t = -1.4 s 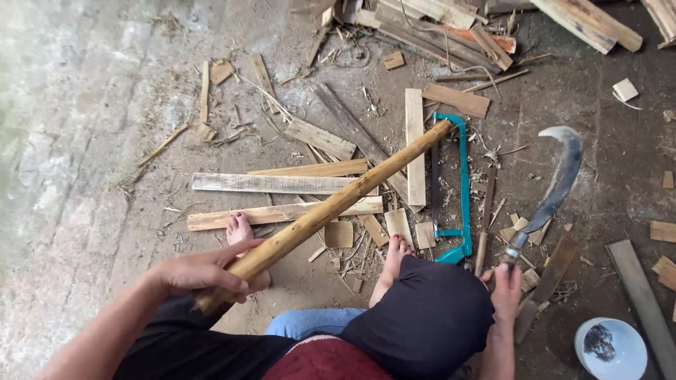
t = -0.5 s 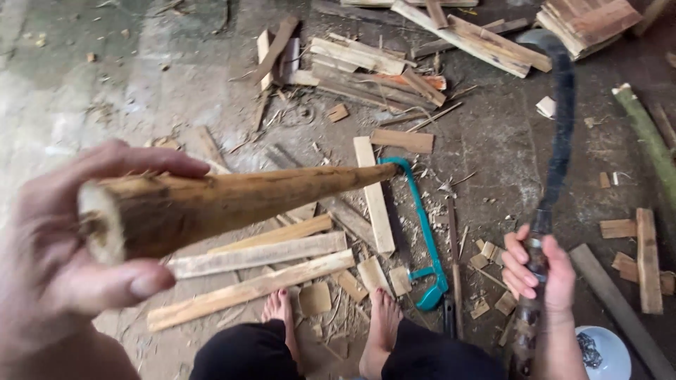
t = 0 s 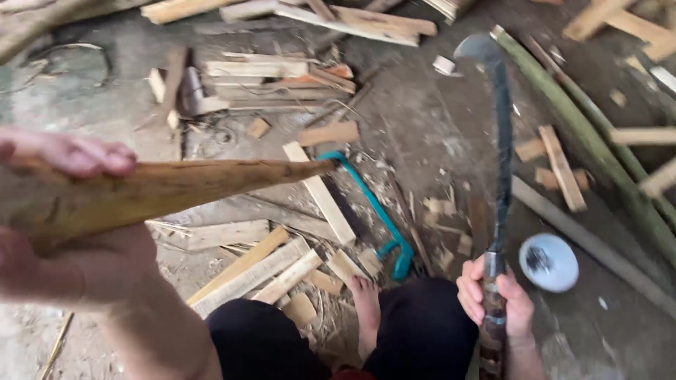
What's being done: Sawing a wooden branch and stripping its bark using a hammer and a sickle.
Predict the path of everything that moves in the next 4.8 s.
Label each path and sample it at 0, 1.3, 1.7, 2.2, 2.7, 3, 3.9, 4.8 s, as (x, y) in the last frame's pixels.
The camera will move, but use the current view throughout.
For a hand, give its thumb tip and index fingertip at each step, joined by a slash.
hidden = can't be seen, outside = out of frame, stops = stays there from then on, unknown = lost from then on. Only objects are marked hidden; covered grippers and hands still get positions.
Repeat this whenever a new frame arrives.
long peeled wooden branch: (174, 188) (156, 269) (174, 246) (186, 202) (199, 198) (190, 197) (158, 224) (146, 227)
curved sickle: (502, 211) hidden (293, 267) (309, 242) (321, 246) (306, 268) (307, 252) (315, 256)
left hand: outside/(18, 149) outside outside outside outside outside outside outside
right hand: (501, 281)/(477, 275) (355, 252)/(349, 260) (306, 282)/(312, 286) (328, 259)/(322, 263) (336, 262)/(339, 271) (326, 278)/(327, 284) (319, 271)/(324, 279) (326, 261)/(321, 274)

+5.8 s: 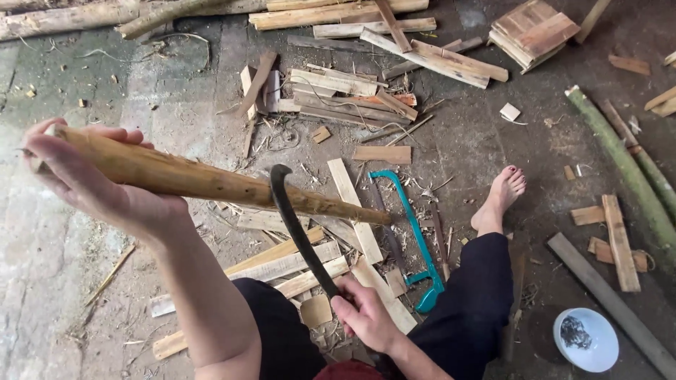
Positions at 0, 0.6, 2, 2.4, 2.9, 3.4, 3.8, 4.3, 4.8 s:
long peeled wooden branch: (217, 185) (245, 185) (258, 206) (240, 207) (222, 206) (218, 210) (215, 210) (216, 210) (225, 208)
curved sickle: (322, 277) (354, 253) (336, 270) (321, 279) (322, 274) (345, 255) (340, 259) stops
left hand: (53, 152)/(62, 130) (93, 130)/(104, 134) (207, 175)/(213, 187) (195, 176)/(198, 181) (192, 176)/(192, 180) (190, 181)/(190, 181) (189, 182)/(188, 180) (187, 182)/(187, 187) (192, 176)/(189, 177)
right hand: (333, 302)/(327, 297) (358, 264)/(354, 269) (343, 290)/(338, 294) (326, 298)/(323, 301) (332, 290)/(329, 297) (349, 269)/(352, 278) (341, 268)/(343, 279) (341, 268)/(337, 276) (339, 274)/(338, 282)

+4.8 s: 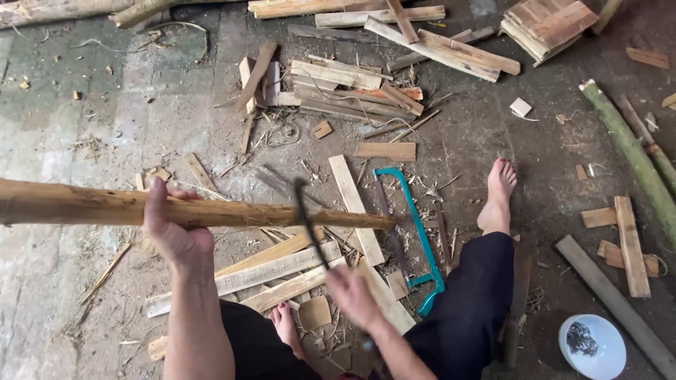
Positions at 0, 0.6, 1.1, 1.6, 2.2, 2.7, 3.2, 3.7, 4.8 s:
long peeled wooden branch: (199, 213) (195, 206) (201, 210) (193, 210) (246, 243) (278, 216) (268, 216) (262, 211) (257, 203)
curved sickle: (325, 264) (350, 273) (343, 261) (366, 260) (346, 260) (348, 271) (360, 252) (349, 258) (335, 275)
left hand: (160, 180)/(160, 180) (159, 175)/(162, 181) (147, 175)/(151, 178) (132, 178)/(136, 183) (185, 247)/(182, 212) (216, 181)/(206, 175) (213, 175)/(198, 176) (193, 164)/(181, 170) (170, 173)/(177, 154)
right hand: (326, 279)/(325, 286) (347, 264)/(347, 277) (343, 260)/(344, 277) (356, 255)/(361, 268) (348, 266)/(344, 267) (352, 287)/(354, 282) (362, 261)/(363, 262) (353, 268)/(354, 268) (337, 288)/(336, 288)

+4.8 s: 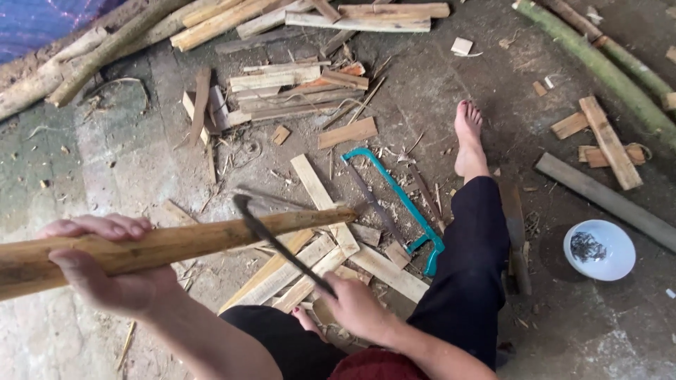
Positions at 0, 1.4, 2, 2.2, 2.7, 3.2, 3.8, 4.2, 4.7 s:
long peeled wooden branch: (180, 244) (179, 245) (172, 257) (180, 258) (176, 253) (171, 257) (174, 256) (176, 257) (174, 263)
curved sickle: (315, 278) (339, 259) (348, 257) (311, 287) (318, 274) (342, 260) (327, 274) (324, 273) (337, 263)
left hand: (65, 250)/(75, 226) (50, 288)/(71, 243) (60, 308)/(86, 260) (60, 334)/(92, 280) (57, 316)/(80, 262) (69, 305)/(88, 262) (53, 306)/(80, 262) (48, 324)/(74, 272) (55, 322)/(80, 275)
right hand: (319, 290)/(320, 289) (332, 264)/(334, 271) (341, 272)/(352, 273) (303, 313)/(306, 298) (319, 302)/(330, 304) (333, 276)/(349, 274) (317, 296)/(327, 293) (317, 294)/(317, 281) (329, 280)/(336, 280)

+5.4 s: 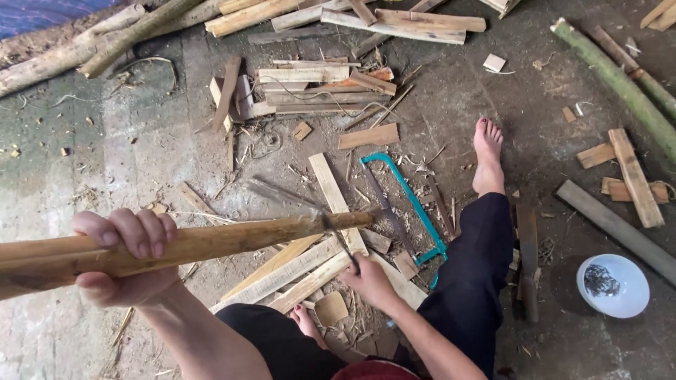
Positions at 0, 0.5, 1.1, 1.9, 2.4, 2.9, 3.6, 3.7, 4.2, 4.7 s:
long peeled wooden branch: (190, 245) (189, 245) (194, 249) (185, 233) (193, 226) (177, 230) (184, 241) (191, 235) (190, 234) (185, 244)
curved sickle: (351, 259) (348, 255) (337, 251) (330, 254) (325, 260) (367, 239) (360, 244) (337, 247) (345, 248) (362, 251)
left hand: (89, 281)/(111, 243) (81, 297)/(104, 252) (81, 311)/(112, 262) (73, 260)/(102, 219) (66, 239)/(93, 209) (80, 240)/(98, 214) (112, 250)/(123, 226) (110, 249)/(124, 220) (119, 227)/(120, 219) (133, 239)/(130, 227)
right hand: (343, 275)/(352, 275) (339, 262)/(341, 265) (330, 248)/(317, 219) (323, 267)/(321, 231) (320, 275)/(313, 244) (367, 233)/(353, 239) (359, 239)/(361, 247) (339, 249)/(338, 255) (344, 250)/(346, 259) (358, 241)/(357, 248)

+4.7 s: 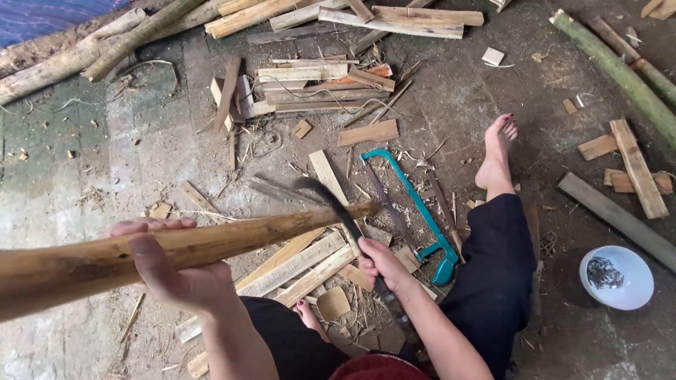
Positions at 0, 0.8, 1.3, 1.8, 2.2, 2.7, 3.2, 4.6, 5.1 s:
long peeled wooden branch: (192, 245) (209, 233) (208, 227) (207, 227) (201, 231) (215, 236) (221, 236) (215, 236) (209, 236)
curved sickle: (364, 251) (338, 271) (328, 269) (341, 267) (382, 258) (353, 270) (353, 273) (328, 284) (329, 278)
left hand: (142, 241)/(138, 229) (93, 240)/(67, 221) (112, 220)/(105, 215) (112, 217)/(107, 209) (88, 238)/(71, 213) (115, 221)/(87, 215) (117, 220)/(92, 217) (111, 243)/(86, 225) (101, 229)/(72, 223)
right hand: (361, 242)/(359, 249) (338, 281)/(335, 278) (333, 284)/(333, 277) (338, 273)/(338, 276) (378, 263)/(381, 257) (354, 284)/(356, 282) (354, 283)/(355, 284) (335, 300)/(343, 293) (334, 294)/(341, 292)

